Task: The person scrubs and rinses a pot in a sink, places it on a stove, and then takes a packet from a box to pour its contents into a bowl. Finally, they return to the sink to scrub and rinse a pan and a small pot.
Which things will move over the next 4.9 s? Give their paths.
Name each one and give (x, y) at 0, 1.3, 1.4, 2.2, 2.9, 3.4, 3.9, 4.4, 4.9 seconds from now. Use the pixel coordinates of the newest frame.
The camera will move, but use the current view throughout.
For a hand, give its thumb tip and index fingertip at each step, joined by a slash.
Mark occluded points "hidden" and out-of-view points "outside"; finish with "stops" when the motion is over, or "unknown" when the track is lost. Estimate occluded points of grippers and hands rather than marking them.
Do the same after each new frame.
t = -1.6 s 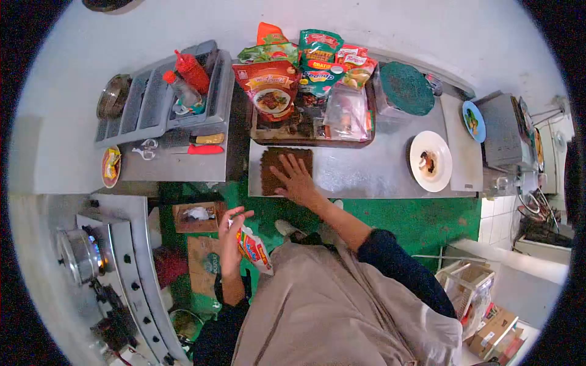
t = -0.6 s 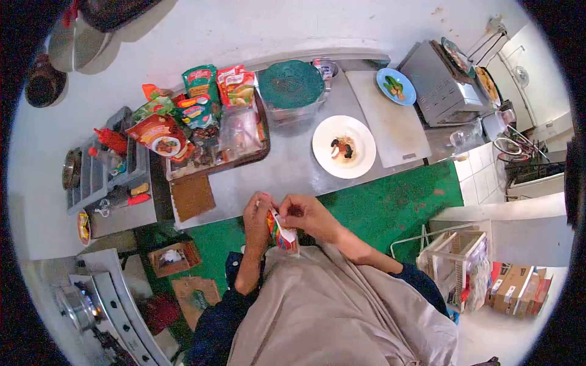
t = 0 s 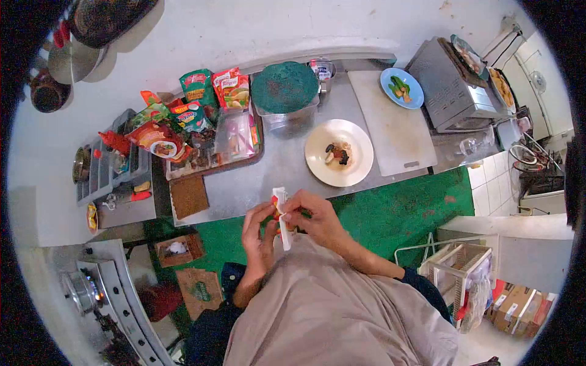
instant noodle packet: (281, 218) (258, 239) (251, 238) (257, 237) (320, 174) (345, 141) (341, 160) (319, 183) (307, 183)
orange and brown sauce sachet: hidden hidden hidden hidden (358, 120) (365, 75) (365, 75) hidden hidden
silver seasoning sachet: hidden hidden hidden hidden hidden hidden hidden (345, 97) (340, 80)
left hand: (277, 220)/(272, 209) (244, 233)/(245, 230) (241, 230)/(244, 229) (257, 211)/(271, 217) (308, 154)/(323, 162) (320, 133)/(335, 133) (319, 149)/(331, 149) (297, 180)/(307, 170) (288, 191)/(300, 179)
right hand: (285, 216)/(288, 212) (282, 231)/(276, 221) (274, 238)/(266, 230) (279, 243)/(269, 233) (371, 121)/(370, 122) (370, 98)/(366, 89) (379, 131)/(374, 128) (360, 101)/(363, 91) (349, 89)/(343, 85)

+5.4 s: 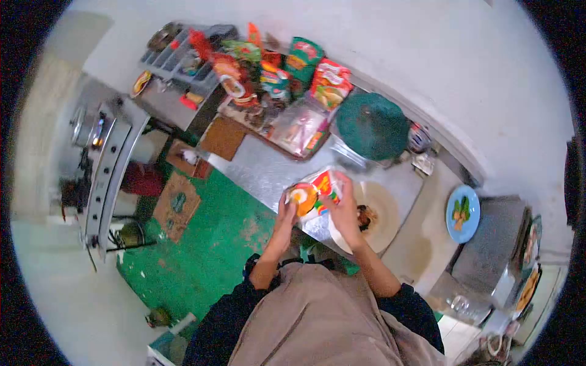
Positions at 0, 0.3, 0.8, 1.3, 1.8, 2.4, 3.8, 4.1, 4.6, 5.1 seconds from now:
instant noodle packet: (313, 194) (288, 182) (206, 224) hidden hidden hidden hidden hidden hidden hidden
steel saucepan with black handle: hidden hidden hidden hidden hidden hidden (59, 185) (65, 182) (67, 182) (71, 181)
left hand: (291, 203)/(292, 195) (218, 234)/(228, 227) (142, 280)/(145, 282) (135, 318)/(136, 317) (115, 324)/(117, 322) (83, 292)/(85, 291) (55, 206)/(52, 205) (55, 208)/(53, 207) (46, 205)/(47, 210) (56, 199)/(57, 203)
right hand: (321, 198)/(337, 174) (302, 178)/(319, 162) (175, 189)/(172, 178) (111, 272)/(110, 270) (103, 305)/(103, 305) (70, 266)/(70, 263) (60, 185)/(61, 184) (65, 179)/(66, 178) (67, 182)/(68, 183) (72, 182)/(74, 181)

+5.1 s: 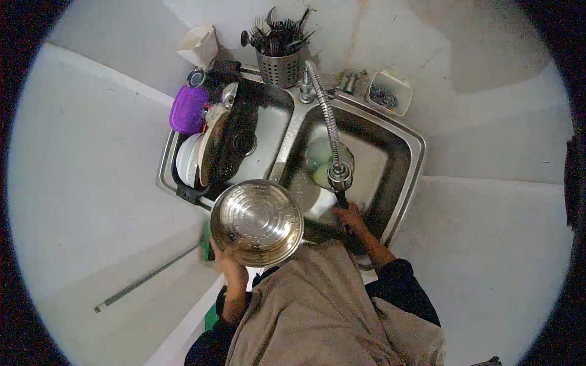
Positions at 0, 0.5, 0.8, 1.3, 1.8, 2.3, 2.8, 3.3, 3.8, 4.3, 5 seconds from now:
round steel colander: (256, 222) (297, 212) (314, 199) (323, 190) (327, 199) (321, 212) stops
steel saucepan with black handle: (329, 164) (354, 170) (370, 172) (373, 181) (362, 184) (346, 199) (365, 201) (344, 250) (295, 237) (300, 223) (257, 218)
left hand: (233, 246)/(219, 230) (273, 223)/(262, 208) (288, 203)/(279, 191) (300, 187)/(295, 178) (309, 189)/(303, 178) (231, 284)/(232, 276) (200, 288)/(192, 285) (272, 287)/(278, 282) (295, 287)/(297, 290) (298, 283)/(306, 278) (268, 276)/(272, 273)
right hand: (336, 213)/(338, 212) (353, 221)/(355, 225) (368, 230)/(372, 233) (375, 233)/(380, 235) (366, 234)/(378, 231) (357, 252)/(366, 243) (361, 252)/(368, 249) (328, 294)/(327, 297) (287, 293)/(286, 291) (290, 287)/(291, 277) (321, 289)/(322, 282)

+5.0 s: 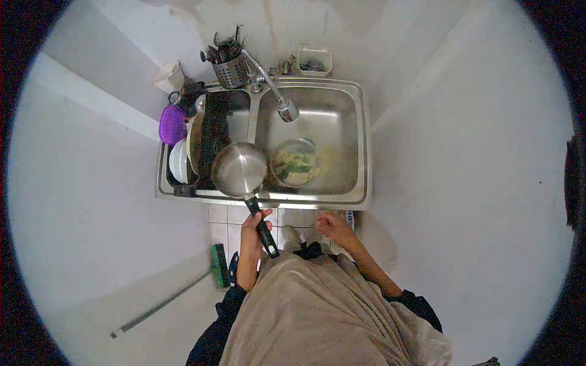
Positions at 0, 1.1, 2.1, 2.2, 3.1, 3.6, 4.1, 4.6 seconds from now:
steel saucepan with black handle: (239, 170) (234, 171) (284, 151) (286, 147) (296, 140) (298, 139) (294, 142) (286, 134)
left hand: (259, 213)/(264, 213) (255, 211)/(261, 211) (297, 199)/(295, 199) (296, 196)/(293, 196) (300, 181)/(294, 180) (299, 180)/(295, 180) (297, 184)/(294, 185) (288, 177)/(277, 171)
right hand: (317, 225)/(317, 221) (318, 229)/(321, 223) (289, 89)/(291, 83) (276, 76)/(278, 67) (316, 133)/(311, 134) (309, 126)/(306, 127) (352, 151)/(349, 146) (364, 184)/(362, 181)

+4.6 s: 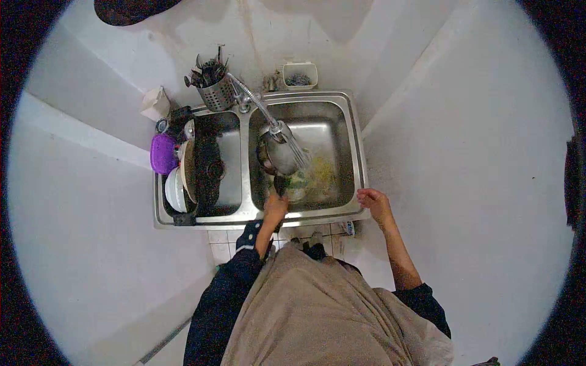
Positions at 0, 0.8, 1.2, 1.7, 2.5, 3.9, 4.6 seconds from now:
steel saucepan with black handle: (279, 154) (309, 159) (305, 158) (298, 160) (304, 173) (284, 157) (232, 165)
left hand: (286, 197)/(274, 191) (312, 198)/(311, 202) (310, 197)/(307, 203) (302, 197)/(301, 202) (273, 213)/(268, 196) (285, 200)/(275, 196) (234, 218)/(223, 216)
right hand: (362, 196)/(359, 193) (368, 213)/(365, 207) (374, 218)/(371, 213) (370, 220)/(368, 216) (372, 221)/(372, 216) (355, 174)/(355, 169) (297, 82)/(295, 81)

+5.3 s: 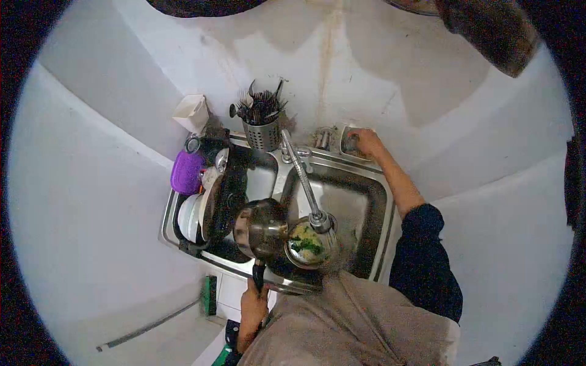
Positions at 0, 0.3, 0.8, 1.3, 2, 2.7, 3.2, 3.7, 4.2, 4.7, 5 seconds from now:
steel saucepan with black handle: (260, 229) (262, 234) (280, 248) (265, 243) (272, 250) (272, 246) (278, 253) (275, 249) (277, 244) (284, 248) (283, 249)
steel wool scrubber: (352, 144) (377, 162) (286, 236) (277, 233) (268, 227) (264, 238) (284, 234) (277, 229) (265, 243) (266, 237) (292, 241)
left hand: (268, 286)/(256, 283) (271, 290)/(266, 292) (281, 299)/(280, 295) (260, 289)/(256, 287) (267, 297)/(264, 294) (270, 297)/(267, 294) (269, 299)/(264, 298) (267, 298)/(264, 297) (274, 297)/(273, 293) stops
right hand: (355, 146)/(352, 136) (388, 162)/(385, 154) (284, 236)/(288, 227) (279, 244)/(281, 239) (280, 228)/(278, 216) (262, 243)/(262, 241) (292, 236)/(289, 226) (287, 239)/(284, 233) (262, 242)/(262, 235) (267, 245)/(266, 232) (292, 242)/(290, 234)

